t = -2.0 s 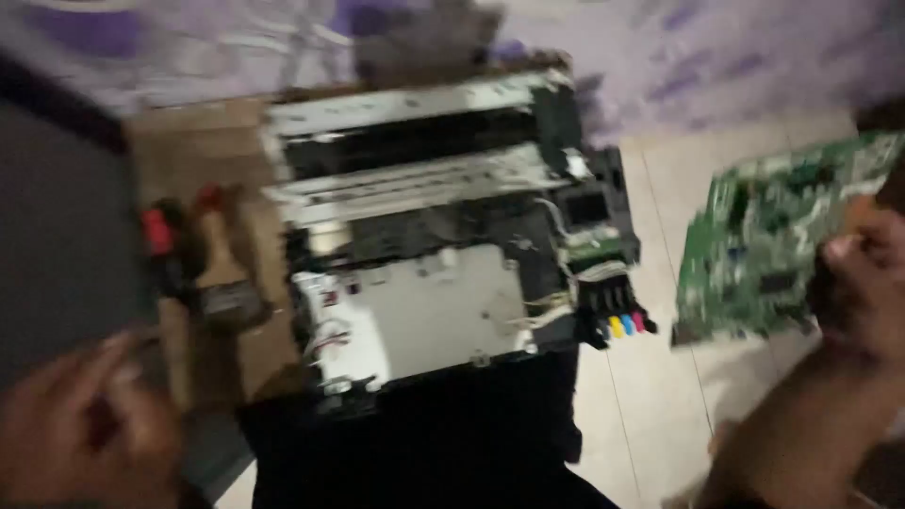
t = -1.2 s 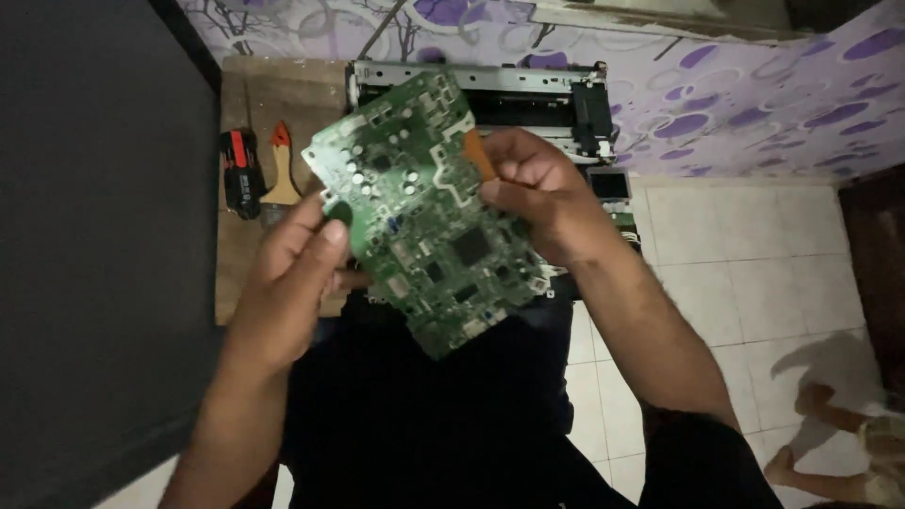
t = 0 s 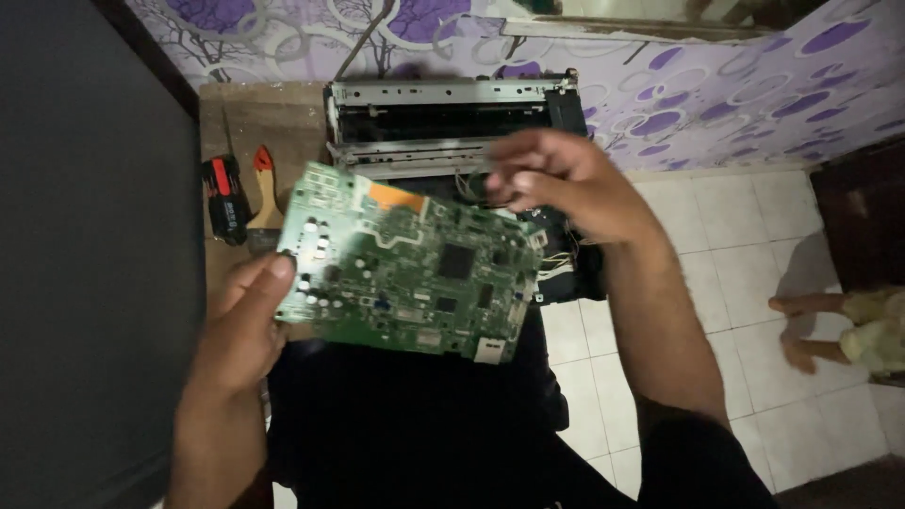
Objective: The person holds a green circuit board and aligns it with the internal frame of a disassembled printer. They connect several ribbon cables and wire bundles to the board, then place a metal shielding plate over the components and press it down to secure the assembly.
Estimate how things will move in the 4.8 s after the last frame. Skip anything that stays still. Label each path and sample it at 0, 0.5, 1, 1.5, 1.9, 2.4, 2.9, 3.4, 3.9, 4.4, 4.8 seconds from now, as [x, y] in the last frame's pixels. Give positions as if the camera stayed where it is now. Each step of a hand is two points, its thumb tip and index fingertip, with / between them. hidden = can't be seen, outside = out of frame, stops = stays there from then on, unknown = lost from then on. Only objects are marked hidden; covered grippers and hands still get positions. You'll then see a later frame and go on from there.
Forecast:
green circuit board: [410, 266] [372, 216] [430, 241] [490, 303] [500, 285] [526, 204] [335, 230] [380, 304] [427, 289] [437, 279] [437, 274]
short white ribbon cable: [484, 234] [484, 234] [484, 234] [484, 234] [484, 234] [478, 229] [471, 224] [464, 218] [476, 205] [475, 213] [475, 213]
white wire bundle: [556, 264] [540, 266] [582, 281] hidden hidden hidden [555, 279] [555, 279] [555, 279] [555, 279] [555, 298]
left hand: [274, 265]/[290, 266] [250, 236]/[245, 289] [315, 277]/[331, 278] [395, 336]/[400, 342] [427, 314]/[432, 341] [426, 208]/[462, 208] [210, 248]/[230, 248] [271, 304]/[281, 274] [347, 308]/[340, 292] [362, 297]/[377, 283] [357, 299]/[345, 333]
right hand: [514, 182]/[489, 148] [544, 278]/[528, 250] [576, 274]/[565, 278] [594, 306]/[588, 256] [585, 304]/[584, 231] [630, 242]/[613, 217] [482, 191]/[495, 207] [476, 209]/[470, 204] [484, 201]/[467, 195] [582, 265]/[563, 239] [554, 300]/[542, 270]

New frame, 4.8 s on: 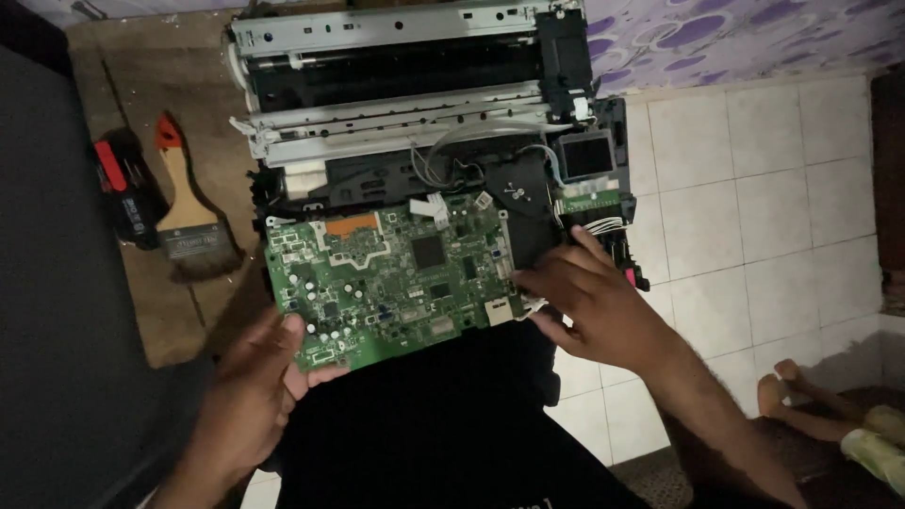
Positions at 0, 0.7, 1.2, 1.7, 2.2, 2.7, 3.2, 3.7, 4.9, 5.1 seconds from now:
green circuit board: [393, 280] [400, 274] [403, 274] [411, 280] [424, 271] [425, 269] [424, 270] [427, 269] stops
white wire bundle: [533, 305] [539, 326] hidden hidden hidden hidden hidden hidden hidden hidden
left hand: [294, 321]/[283, 364] [305, 306]/[295, 360] [327, 328]/[292, 288] [298, 324]/[279, 315] [285, 248]/[296, 251] [313, 233]/[295, 276] [305, 222]/[296, 264] [303, 207]/[301, 243] [284, 314]/[286, 306] [275, 302]/[295, 292]
right hand: [532, 310]/[516, 280] [544, 339]/[509, 297] [510, 311]/[501, 301] [522, 319]/[512, 292] stops

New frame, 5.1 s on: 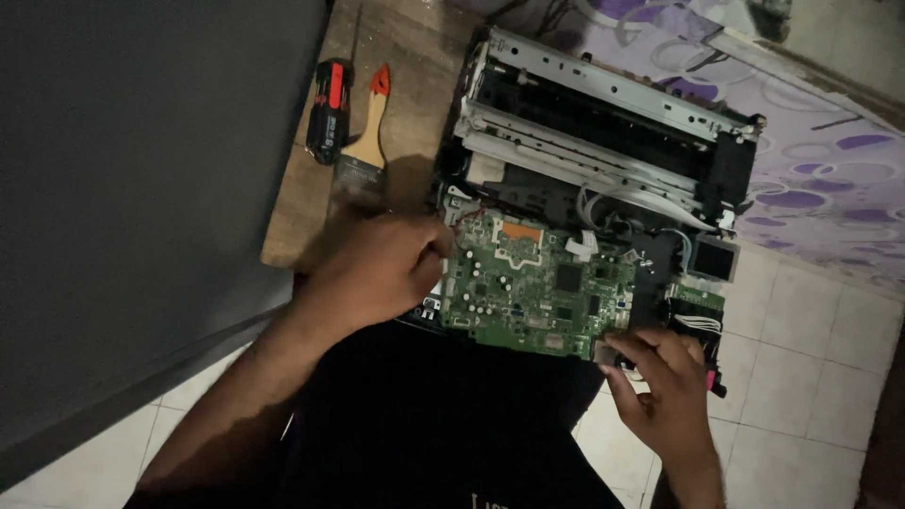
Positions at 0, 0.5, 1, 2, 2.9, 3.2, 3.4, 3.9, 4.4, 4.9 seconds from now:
left hand: [437, 256]/[451, 256] [456, 275]/[454, 286] [455, 264]/[466, 267] [458, 271]/[462, 228] [444, 273]/[446, 263] [448, 267]/[455, 260] [448, 279]/[461, 258] [437, 277]/[441, 254] [438, 276]/[451, 259] [427, 271]/[438, 256]

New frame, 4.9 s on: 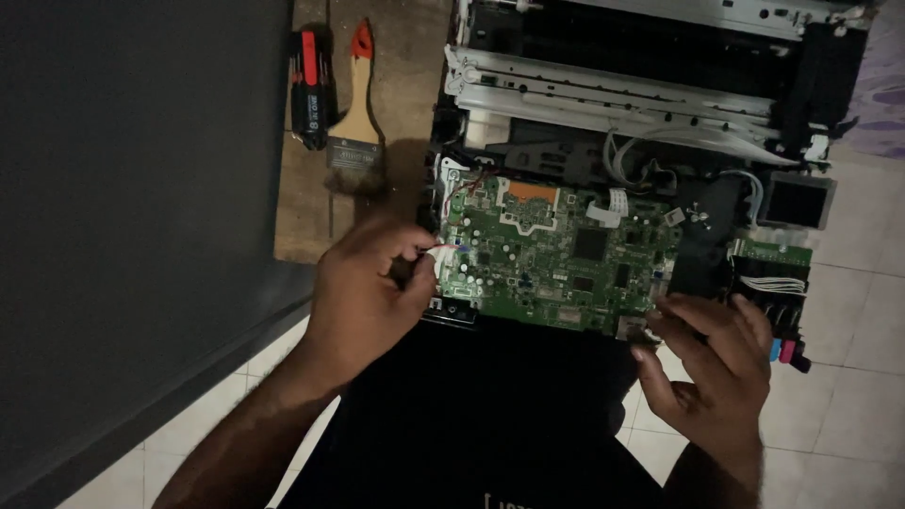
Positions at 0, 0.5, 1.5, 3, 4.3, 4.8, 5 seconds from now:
left hand: [425, 262]/[435, 244] [436, 265]/[450, 252] [450, 256]/[438, 272] [447, 259]/[437, 277] [445, 265]/[445, 227] [451, 246]/[454, 244] [440, 251]/[451, 239]

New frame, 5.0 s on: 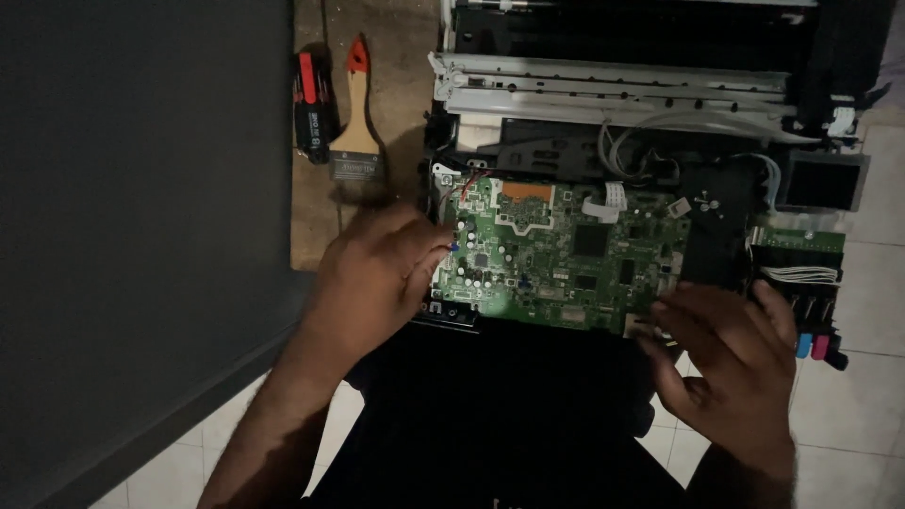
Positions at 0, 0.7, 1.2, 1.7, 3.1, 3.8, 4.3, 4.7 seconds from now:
left hand: [437, 253]/[446, 241] [435, 252]/[438, 244] [417, 245]/[435, 244] [431, 243]/[439, 244] [432, 238]/[448, 210] [430, 221]/[432, 236] [454, 245]/[451, 235] [448, 240]/[446, 227]

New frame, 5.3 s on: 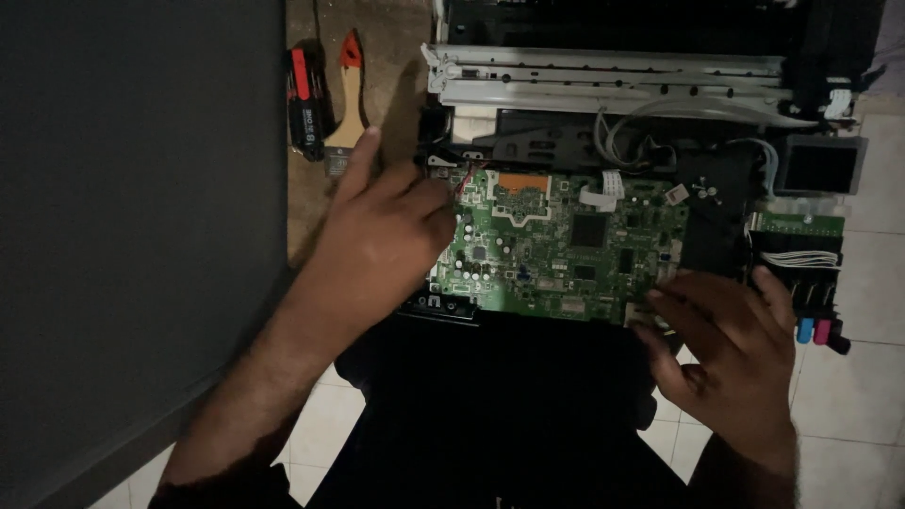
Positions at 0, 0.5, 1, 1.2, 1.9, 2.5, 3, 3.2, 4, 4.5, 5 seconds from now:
twisted red and black wire lead: [465, 178] [465, 174] [467, 174] [467, 176] [459, 180] [447, 187] [471, 182] [468, 184] [460, 187] stops
left hand: [434, 222]/[437, 223] [410, 231]/[447, 203] [419, 220]/[422, 251] [407, 229]/[435, 232] [411, 208]/[392, 155] [430, 203]/[397, 121] [438, 199]/[415, 126] [437, 204]/[419, 134] stops
right hand: [640, 323]/[649, 308] [634, 324]/[649, 306] [634, 322]/[648, 307] [638, 322]/[648, 304] [489, 207]/[493, 208] [446, 203]/[451, 189] [476, 196]/[472, 188] [473, 199]/[470, 196] [469, 198]/[454, 187] [477, 197]/[460, 189] [463, 201]/[453, 192]

